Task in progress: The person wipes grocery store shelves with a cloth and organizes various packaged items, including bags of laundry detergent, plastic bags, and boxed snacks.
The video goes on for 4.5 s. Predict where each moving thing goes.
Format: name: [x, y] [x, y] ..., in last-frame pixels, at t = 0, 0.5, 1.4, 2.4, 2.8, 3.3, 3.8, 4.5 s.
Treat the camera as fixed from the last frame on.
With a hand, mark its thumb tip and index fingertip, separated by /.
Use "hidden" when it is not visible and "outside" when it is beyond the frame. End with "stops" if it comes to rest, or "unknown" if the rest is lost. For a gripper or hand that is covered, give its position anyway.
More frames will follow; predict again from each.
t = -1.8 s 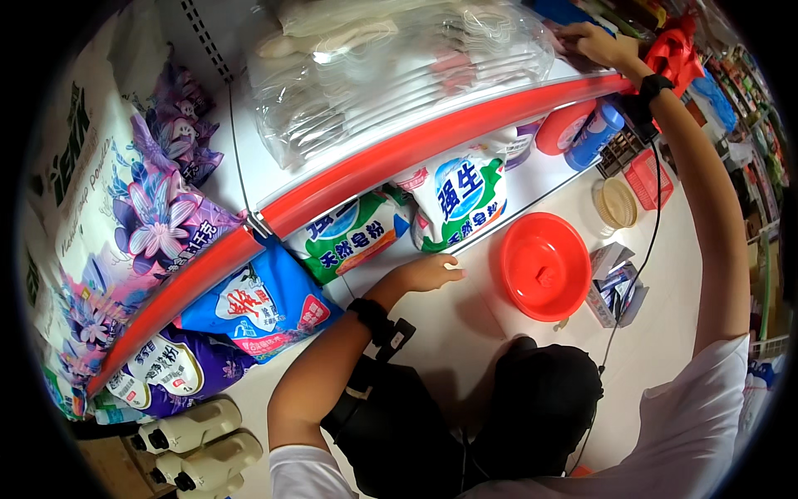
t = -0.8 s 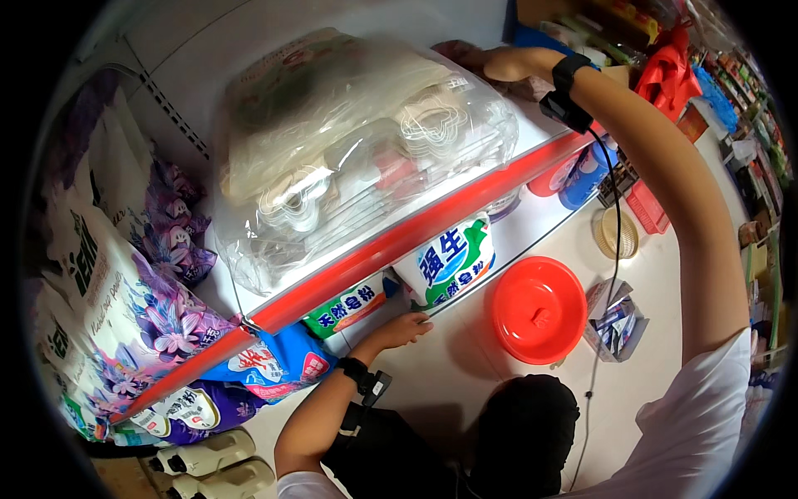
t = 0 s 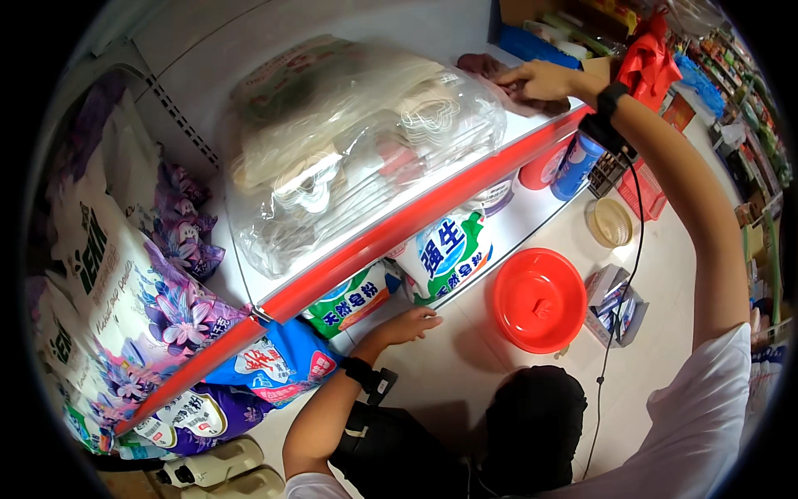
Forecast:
pink cloth: [505, 82] [543, 93] [524, 111] [494, 71] [484, 80] [493, 82] [524, 106] [535, 92]
right hand: [520, 94]/[492, 82] [557, 84]/[546, 84] [536, 113]/[513, 110] [468, 62]/[480, 70] [446, 90]/[424, 69] [444, 85]/[432, 75] [551, 118]/[519, 108] [541, 67]/[525, 55]

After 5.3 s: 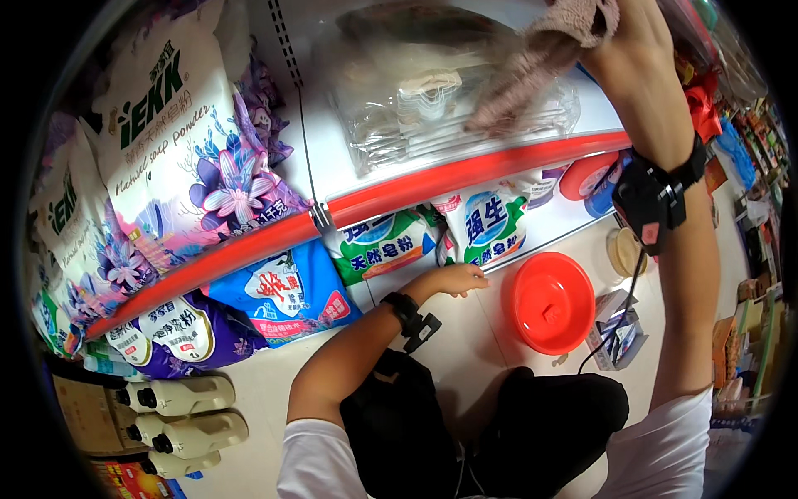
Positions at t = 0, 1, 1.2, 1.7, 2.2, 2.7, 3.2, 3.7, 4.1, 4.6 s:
pink cloth: [542, 62] [474, 358] [490, 361] [583, 388] [595, 407] [608, 392] [541, 310] [383, 300] [397, 292] [397, 292]
left hand: [493, 283]/[482, 281] [483, 286]/[477, 282] [493, 279]/[489, 277] [587, 291]/[578, 297] [618, 327]/[615, 298] [622, 316]/[622, 303] [589, 303]/[587, 299] [576, 309]/[576, 305] [569, 307]/[570, 303] [610, 337]/[611, 328]
right hand: outside [509, 364]/[487, 336] [532, 375]/[509, 330] [602, 387]/[593, 364] [614, 375]/[606, 377] [640, 384]/[623, 361] [581, 303]/[563, 279] [433, 282]/[407, 268] [502, 306]/[485, 292] [647, 363]/[659, 360]

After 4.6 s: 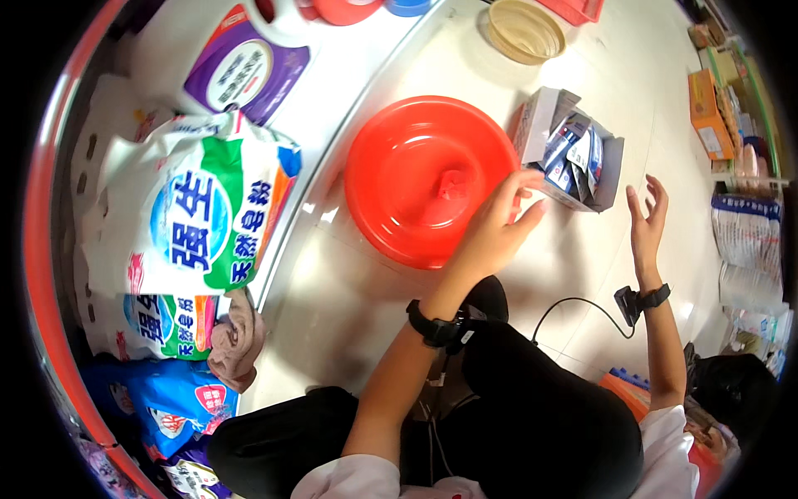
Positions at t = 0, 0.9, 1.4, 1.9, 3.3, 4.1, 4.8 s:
open box of 502 glue packets: [570, 150] [581, 182] [588, 196] [655, 121] hidden hidden hidden
left hand: [545, 206]/[541, 181] [545, 189]/[535, 160] [547, 229]/[537, 191] [586, 186]/[569, 110] unknown
right hand: [634, 190]/[650, 175] [602, 240]/[600, 235] [618, 250]/[611, 244] [669, 257]/[682, 233] unknown

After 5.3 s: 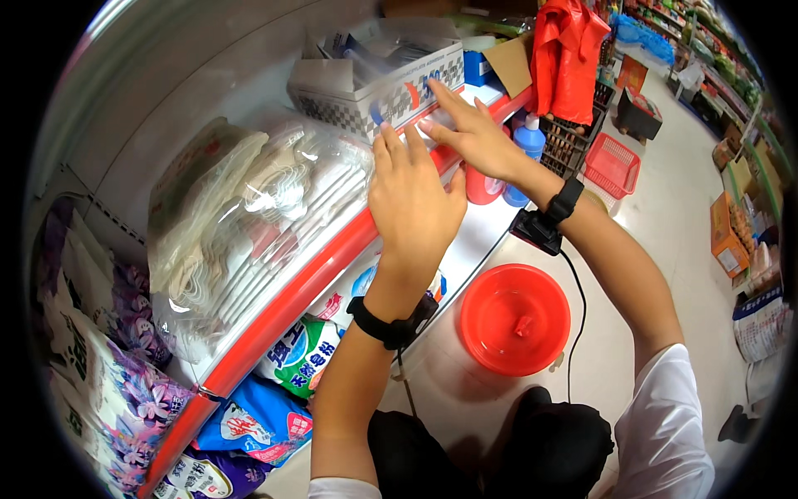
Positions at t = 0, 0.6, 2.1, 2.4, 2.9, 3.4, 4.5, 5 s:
right hand: [426, 126]/[435, 82] [433, 122]/[440, 74] [665, 278]/[642, 272] unknown

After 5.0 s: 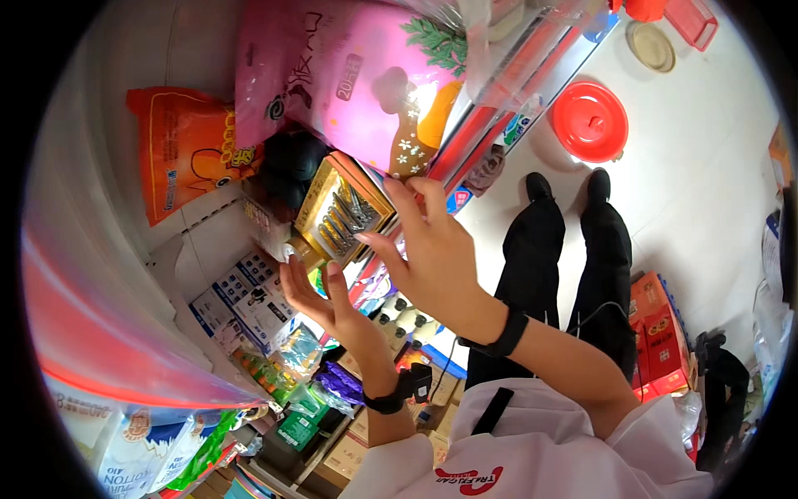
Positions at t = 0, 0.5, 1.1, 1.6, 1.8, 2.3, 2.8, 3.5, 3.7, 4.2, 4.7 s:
stack of boxed nail clipper sets: [342, 215] [351, 219] [358, 228] [362, 251] [376, 261] [422, 279] [503, 273] [554, 226] [550, 203] [544, 163] [542, 158]
left hand: [328, 270]/[286, 263] [334, 281]/[337, 262] [343, 267]/[355, 252] [350, 295]/[348, 281] [341, 304]/[348, 283] [352, 330]/[351, 295] [429, 314]/[437, 280] [515, 237]/[520, 231] [519, 206]/[521, 204] [525, 156]/[528, 156] [517, 197]/[514, 194]
right hand: [373, 237]/[397, 185] [380, 228]/[400, 186] [386, 261]/[405, 203] [413, 287]/[425, 216] [420, 296]/[430, 229] [452, 312]/[452, 254] [527, 311]/[529, 259] [572, 213]/[560, 221] [561, 190]/[547, 200] [554, 153]/[554, 158] [563, 183]/[558, 190]

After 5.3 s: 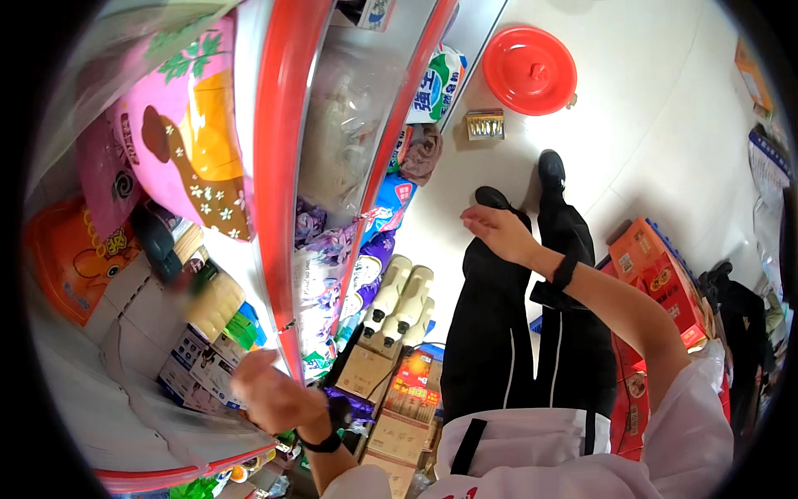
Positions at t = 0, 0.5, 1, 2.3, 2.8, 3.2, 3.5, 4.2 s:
toothpick jar with brown lid: hidden hidden [167, 299] hidden [319, 343] [441, 238] [470, 199] [460, 147]
pair of dark-lidded toothpick jars: [166, 240] [166, 240] [146, 206] [199, 287] [399, 308] [528, 218] [538, 168] [523, 130]
left hand: [275, 374]/[265, 355] [190, 266]/[155, 255] [186, 277]/[164, 267] [206, 321]/[179, 314] [355, 351]/[294, 355] [455, 247]/[428, 236] [479, 202]/[458, 198] [467, 146]/[448, 150]
right hand: [470, 223]/[468, 222] [335, 362]/[308, 344] [169, 268]/[158, 246] [202, 344]/[197, 337] [406, 341]/[386, 342] [538, 228]/[523, 207] [542, 173]/[534, 155] [518, 134]/[523, 122]

